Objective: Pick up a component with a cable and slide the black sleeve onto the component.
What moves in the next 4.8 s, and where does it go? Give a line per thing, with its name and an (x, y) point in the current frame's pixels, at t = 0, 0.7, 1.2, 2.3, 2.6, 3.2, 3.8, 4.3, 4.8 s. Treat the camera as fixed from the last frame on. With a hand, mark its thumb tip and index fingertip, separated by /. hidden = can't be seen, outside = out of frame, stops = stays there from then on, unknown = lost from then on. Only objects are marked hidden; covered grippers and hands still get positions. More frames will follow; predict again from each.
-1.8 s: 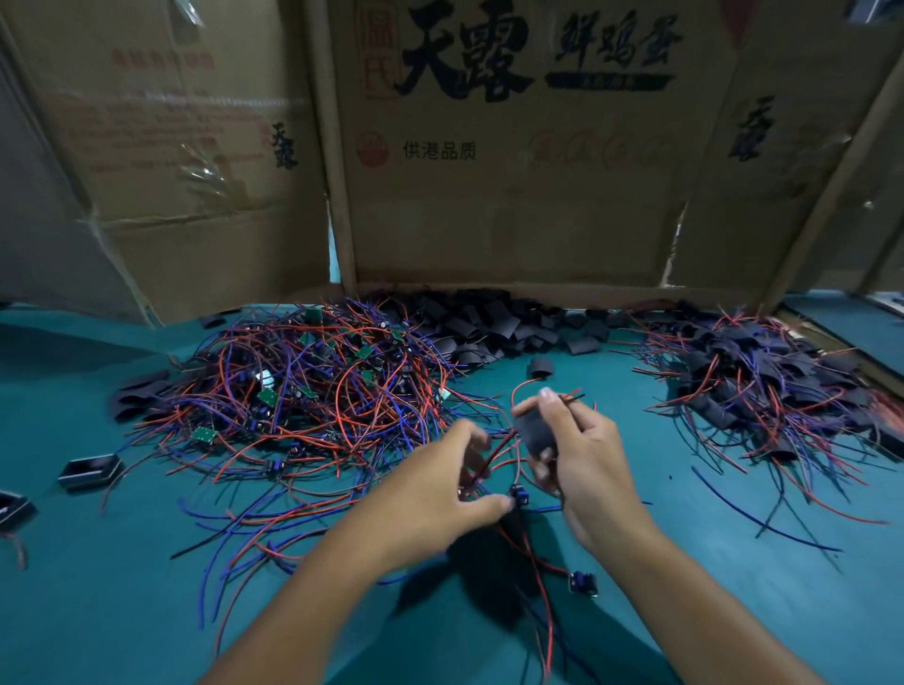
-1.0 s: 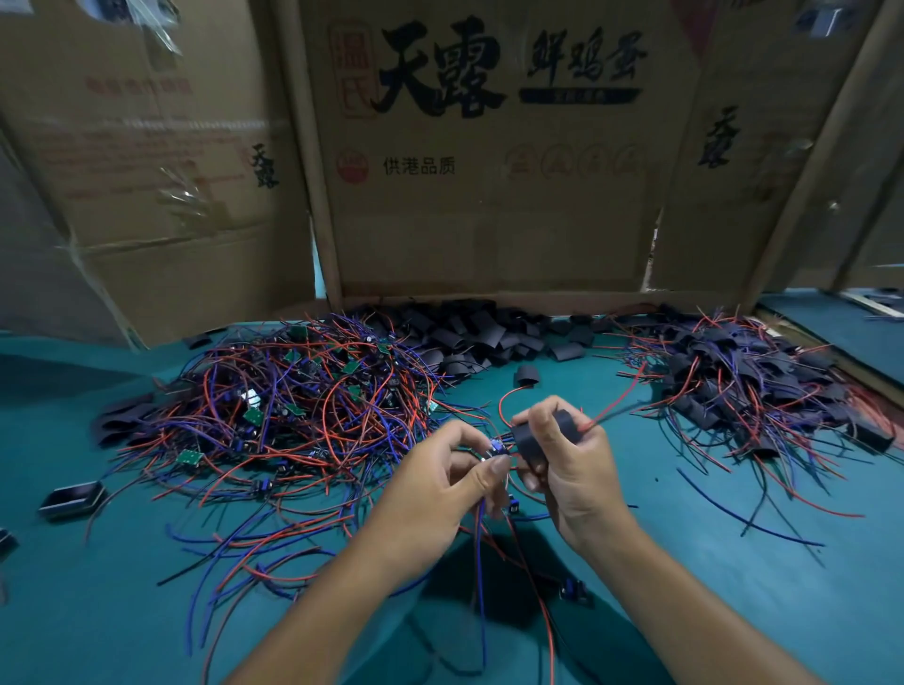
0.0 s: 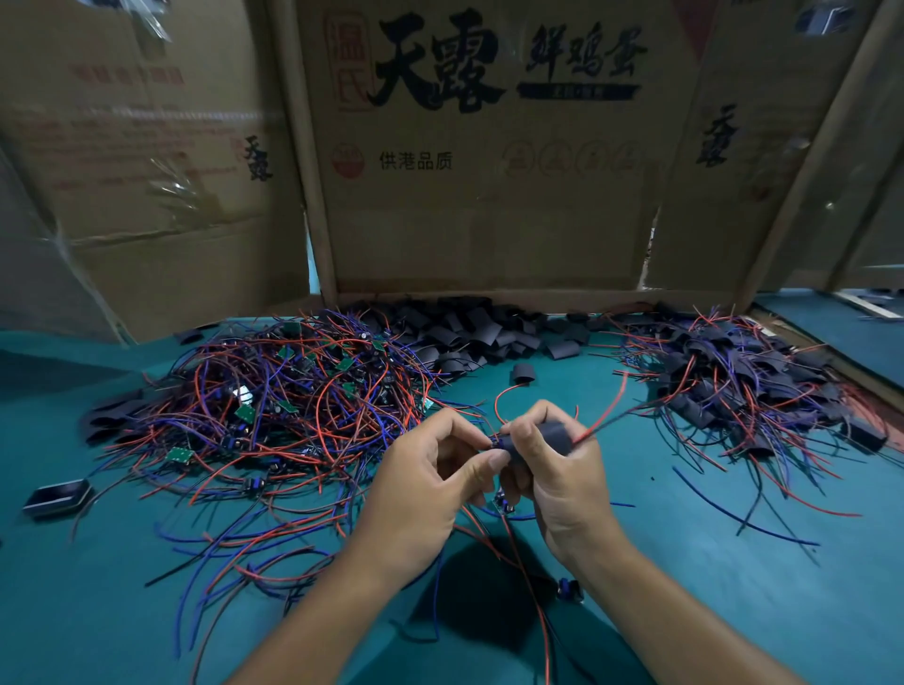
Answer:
black sleeve: (541, 441) (522, 444) (497, 436) hidden hidden hidden hidden hidden hidden
black sleeve: (523, 374) (523, 374) (523, 374) (513, 370) (496, 394) (467, 456) (484, 431) stops
small circuit board with wires: (254, 483) (254, 483) (254, 483) (254, 483) (254, 483) (254, 483) (253, 483) (252, 483) (271, 419)
left hand: (511, 455)/(491, 458) (491, 453)/(476, 453) (482, 454)/(473, 458) (471, 453)/(471, 447) (485, 455)/(464, 405) (501, 464)/(480, 459) (311, 437)/(313, 437) (252, 497)/(242, 484) (280, 430)/(265, 421)
right hand: (509, 417)/(512, 444) (480, 417)/(497, 438) (480, 429)/(482, 434) (507, 379)/(521, 359) (475, 368)/(487, 374) (469, 436)/(457, 444) (487, 433)/(478, 424) (482, 433)/(472, 435) (479, 430)/(469, 430)

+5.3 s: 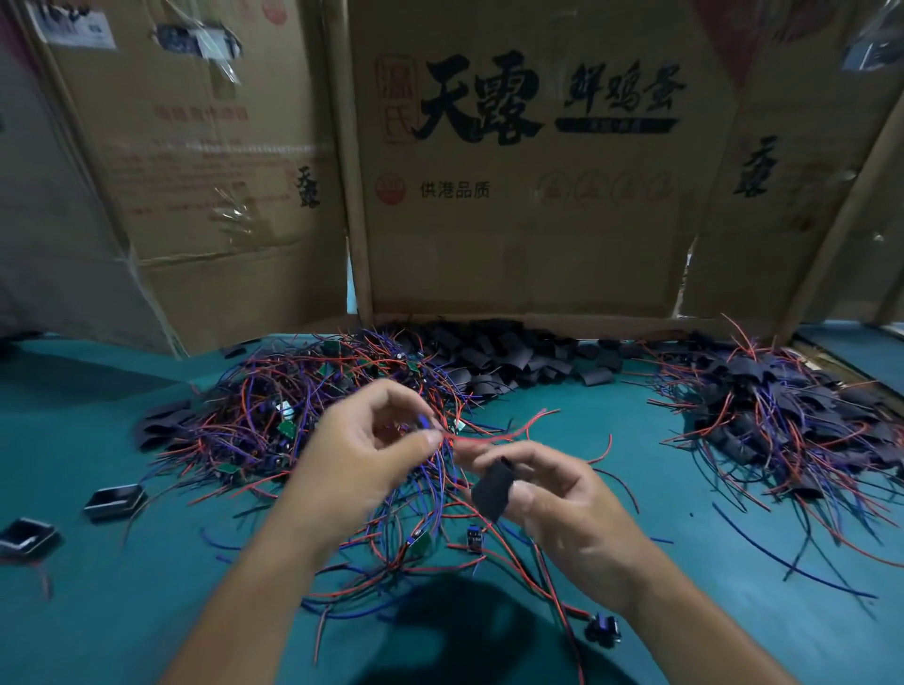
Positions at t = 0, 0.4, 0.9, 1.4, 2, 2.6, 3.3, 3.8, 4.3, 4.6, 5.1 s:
black sleeve: (493, 489) (511, 461) (541, 446) (543, 436) (583, 404) (587, 403) (579, 410) (584, 411) (564, 426) (543, 468) (519, 482)
small circuit board with wires: (425, 425) (440, 473) hidden hidden hidden hidden hidden hidden hidden hidden (482, 496)
left hand: (438, 439)/(430, 423) (478, 467)/(457, 466) (493, 485)/(490, 501) (504, 474)/(505, 499) (514, 482)/(517, 497) (510, 480)/(511, 496) (521, 491)/(517, 506) (526, 494)/(532, 507) (531, 497)/(526, 513) (527, 498)/(525, 496) (529, 515)/(513, 483)
right hand: (497, 488)/(475, 470) (509, 463)/(500, 450) (538, 438)/(525, 433) (546, 435)/(531, 414) (595, 410)/(580, 378) (599, 412)/(581, 382) (593, 414)/(571, 385) (606, 421)/(575, 389) (569, 435)/(548, 407) (543, 474)/(521, 453) (517, 453)/(493, 469)

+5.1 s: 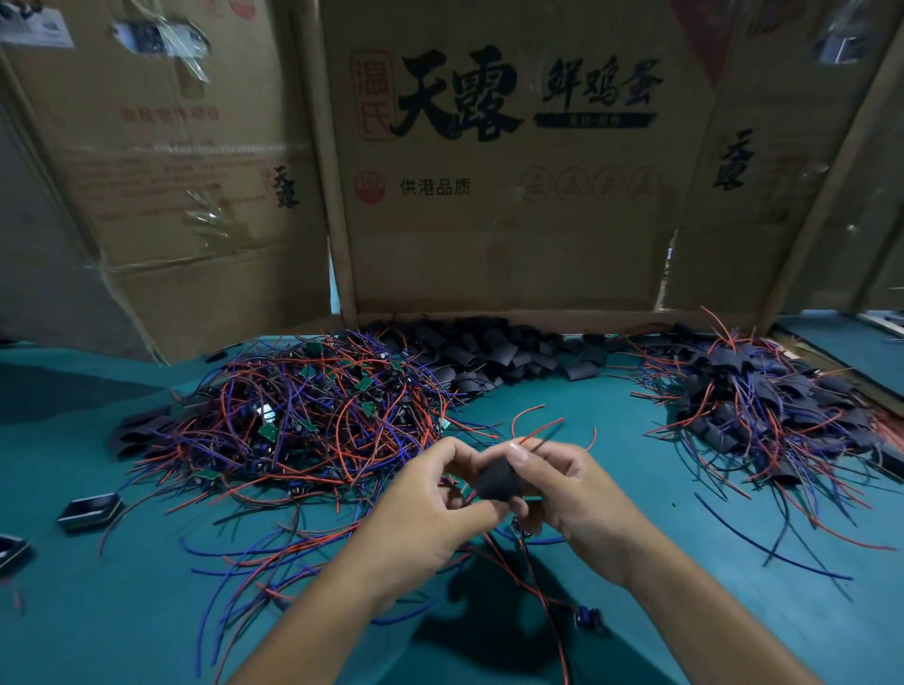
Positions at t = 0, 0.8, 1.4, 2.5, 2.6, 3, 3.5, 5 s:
black sleeve: (500, 479) (515, 444) (518, 443) (510, 455) (504, 459) (502, 459) (504, 459) hidden
small circuit board with wires: (460, 494) (487, 462) (493, 460) (481, 462) (485, 462) (489, 463) (499, 462) hidden
left hand: (510, 511)/(495, 480) (496, 472)/(492, 510) (488, 462)/(484, 505) (476, 451)/(472, 504) (483, 448)/(472, 503) (498, 465)/(491, 488) (502, 467)/(489, 495) (440, 452)/(434, 470)
right hand: (497, 450)/(475, 467) (517, 443)/(506, 433) (531, 453)/(500, 427) (518, 469)/(496, 436) (515, 472)/(496, 439) (510, 467)/(495, 439) (502, 450)/(503, 447) (519, 377)/(528, 373)

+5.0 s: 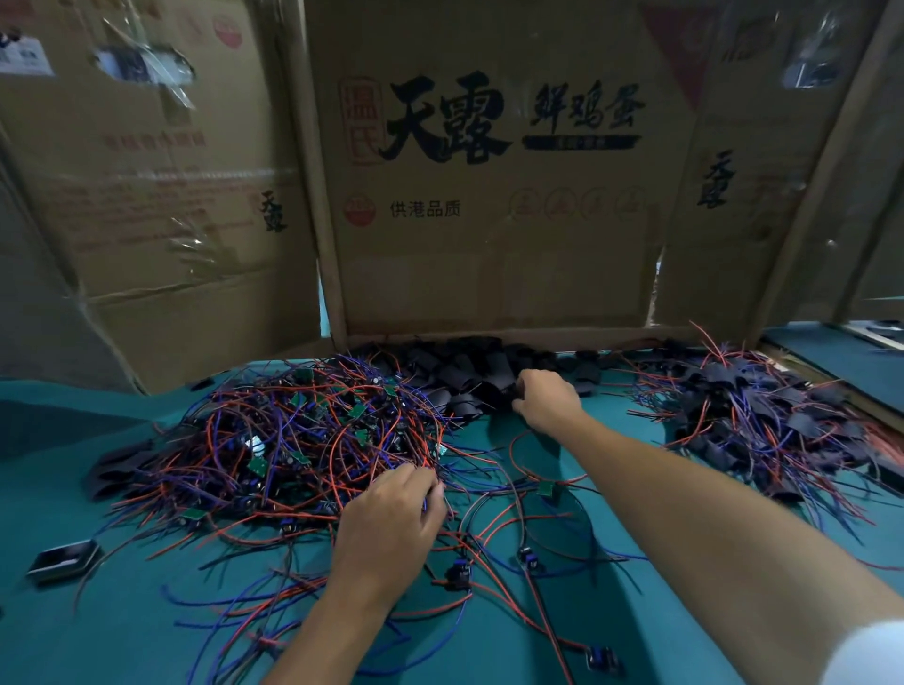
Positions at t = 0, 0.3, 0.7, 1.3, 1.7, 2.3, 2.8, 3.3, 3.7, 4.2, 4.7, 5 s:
black sleeve: (517, 390) (510, 407) (487, 500) (508, 490) (506, 498) (505, 499) (512, 496) (518, 492) (507, 497) (518, 486) (510, 501) (506, 516)
small circuit board with wires: hidden hidden hidden hidden (393, 402) (392, 404) (379, 350) (306, 402) (378, 458) (472, 561) (467, 549) (466, 571)
left hand: (439, 482)/(433, 502) (467, 496)/(450, 467) (504, 526)/(489, 486) (386, 368)/(387, 379) (399, 393)/(359, 396) (415, 405)/(340, 392) (397, 351)/(381, 345) (309, 395)/(320, 412) (373, 445)/(402, 457) (489, 528)/(513, 555) (486, 508)/(490, 543) (492, 536)/(498, 569)
right hand: (515, 398)/(524, 393) (510, 422)/(534, 437) (484, 488)/(486, 538) (508, 475)/(486, 484) (504, 479)/(485, 494) (503, 483)/(484, 498) (507, 480)/(488, 494) (515, 476)/(497, 492) (512, 489)/(483, 488) (522, 470)/(492, 473) (511, 492)/(482, 492) (502, 502)/(474, 506)

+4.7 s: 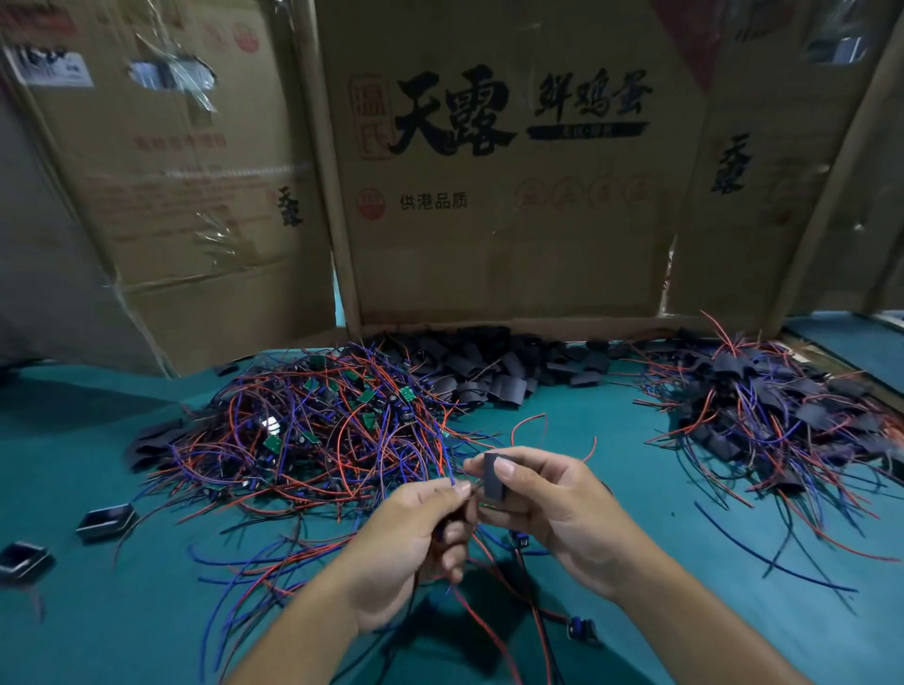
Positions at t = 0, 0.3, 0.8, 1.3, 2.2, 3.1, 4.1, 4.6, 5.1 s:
black sleeve: (494, 477) (489, 491) (507, 474) (564, 438) (471, 532) (520, 483) (475, 492) (465, 506) (466, 489)
small circuit board with wires: (452, 520) (451, 540) (461, 540) (517, 576) (424, 448) hidden hidden (383, 543) (409, 502)
left hand: (472, 483)/(474, 515) (478, 510)/(479, 538) (484, 509)/(506, 546) (534, 585)/(525, 597) (443, 457)/(439, 459) (475, 490)/(472, 526) (445, 475)/(463, 495) (399, 554)/(400, 532) (401, 506)/(407, 501)
right hand: (493, 468)/(470, 469) (484, 478)/(460, 481) (504, 464)/(480, 470) (562, 425)/(549, 430) (464, 517)/(442, 523) (507, 480)/(495, 473) (487, 498)/(464, 476) (462, 508)/(461, 496) (466, 500)/(455, 479)

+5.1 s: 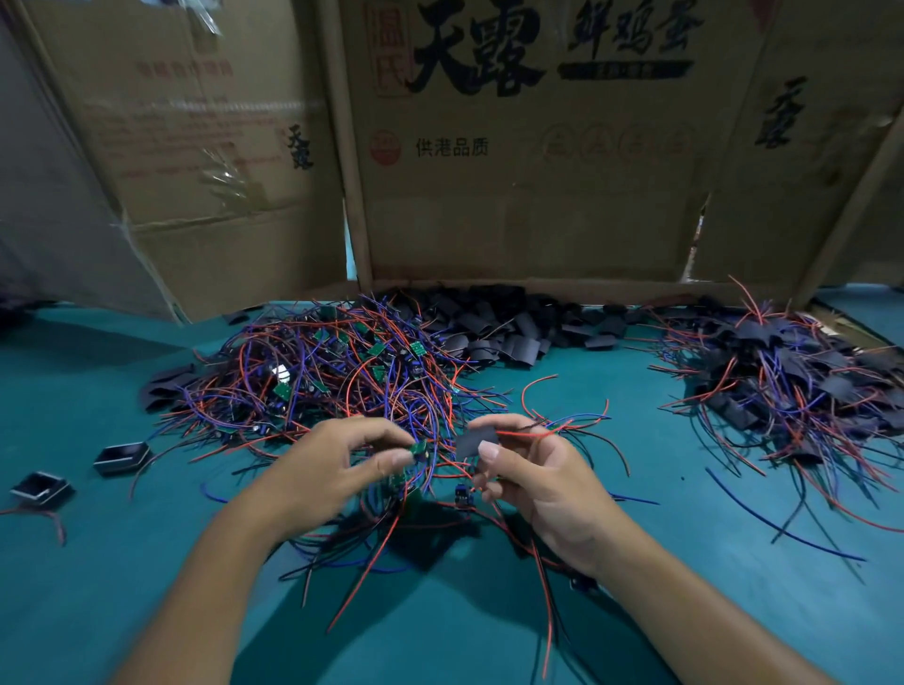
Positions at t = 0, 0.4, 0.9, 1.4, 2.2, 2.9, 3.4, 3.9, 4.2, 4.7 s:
black sleeve: (476, 442) (482, 442) (490, 440) (498, 435) (488, 443) (499, 426) (494, 426) (693, 352) (759, 333) hidden
small circuit board with wires: (418, 452) (457, 444) (466, 439) (465, 437) (466, 447) (489, 431) (488, 430) (693, 355) hidden hidden
left hand: (410, 455)/(417, 452) (448, 433)/(438, 474) (453, 427)/(473, 464) (454, 424)/(470, 458) (454, 433)/(484, 466) (489, 439)/(482, 468) (491, 441)/(490, 478) (463, 443)/(446, 471) (489, 464)/(471, 489) (439, 433)/(425, 459)
right hand: (476, 452)/(465, 432) (492, 431)/(492, 445) (495, 431)/(485, 426) (496, 438)/(498, 434) (478, 449)/(485, 426) (485, 434)/(488, 429) (477, 436)/(479, 440) (683, 361)/(685, 373) (786, 337)/(841, 349) (511, 369)/(543, 331)

